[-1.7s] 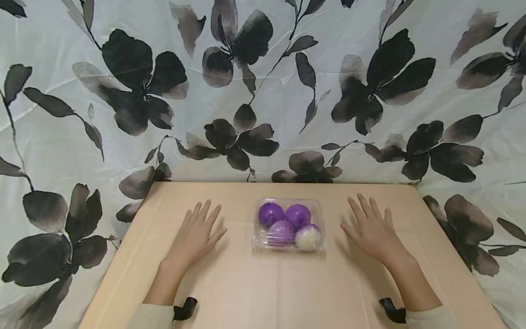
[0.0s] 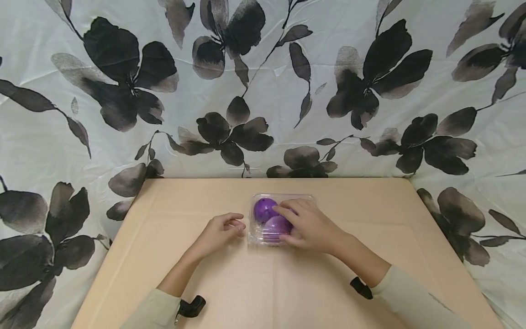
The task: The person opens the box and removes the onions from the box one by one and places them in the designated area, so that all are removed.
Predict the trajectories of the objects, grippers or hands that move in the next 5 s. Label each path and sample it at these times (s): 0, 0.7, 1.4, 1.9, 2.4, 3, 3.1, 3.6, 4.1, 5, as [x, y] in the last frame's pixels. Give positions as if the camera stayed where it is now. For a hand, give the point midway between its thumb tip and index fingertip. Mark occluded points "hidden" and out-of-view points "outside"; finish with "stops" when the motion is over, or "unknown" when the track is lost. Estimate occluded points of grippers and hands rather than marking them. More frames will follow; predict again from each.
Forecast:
left hand: [241, 223] [245, 232] [245, 233] [246, 235] [246, 236] [247, 237] [246, 236] stops
right hand: [275, 225] [262, 242] [261, 241] [261, 239] [262, 236] stops

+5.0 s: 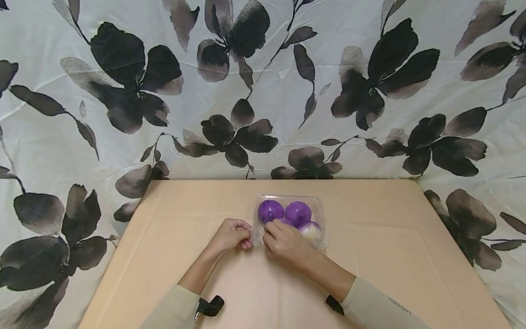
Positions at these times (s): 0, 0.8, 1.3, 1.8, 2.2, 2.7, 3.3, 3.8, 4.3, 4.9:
right hand: [269, 239] [268, 234] [271, 227] [270, 229] [278, 219] [286, 204] [309, 171] [319, 161] [322, 166] [318, 183]

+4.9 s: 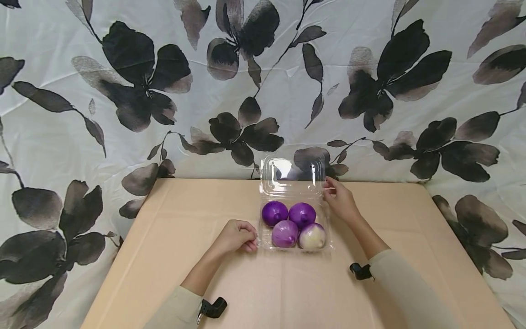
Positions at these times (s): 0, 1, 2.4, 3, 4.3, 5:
white onion with purple base: [312, 237] [312, 237] [312, 237] [310, 235] [312, 226] [329, 210]
right hand: [324, 184] [326, 188] [311, 233] [311, 238] [310, 228] [331, 210]

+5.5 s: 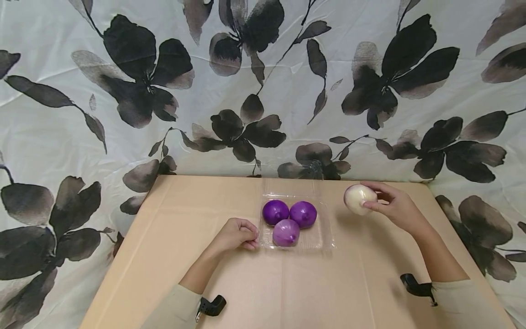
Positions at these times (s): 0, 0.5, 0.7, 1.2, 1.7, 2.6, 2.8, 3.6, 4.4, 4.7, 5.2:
white onion with purple base: [360, 199] [385, 197] [392, 197] [403, 198] [411, 200] stops
right hand: [363, 196] [390, 191] [399, 191] [409, 192] [418, 195] [426, 200] [426, 199] [425, 199] [427, 190] [399, 189] [338, 201]

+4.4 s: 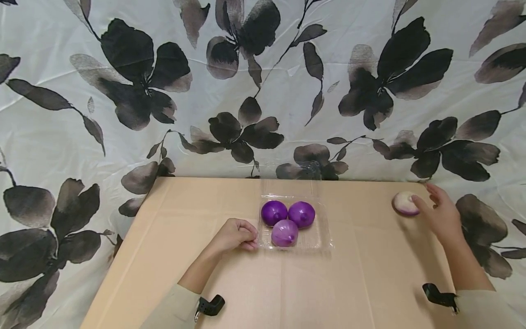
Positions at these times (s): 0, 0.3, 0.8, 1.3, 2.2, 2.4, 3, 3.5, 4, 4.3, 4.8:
light purple onion: [284, 233] [284, 233] [284, 233] [284, 233] [284, 233] [284, 234] [285, 231] [302, 217] [330, 201] [346, 196] [368, 192]
right hand: [423, 189] [396, 188] [336, 201] [297, 219] [282, 235] [283, 236] [287, 233] [304, 219] [334, 202] [350, 197] [373, 192]

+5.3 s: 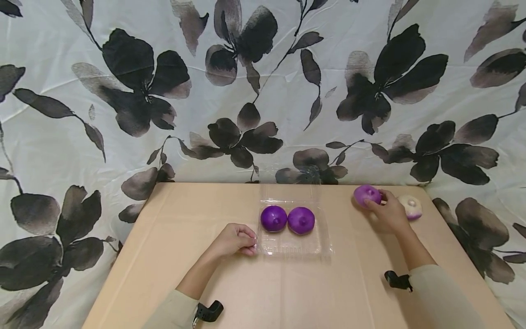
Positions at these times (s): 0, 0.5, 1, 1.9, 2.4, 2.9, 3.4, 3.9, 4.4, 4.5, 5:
right hand: [373, 195] [372, 197] [371, 197] [371, 198] [372, 194] [353, 193] [321, 204] [303, 217] [298, 223] stops

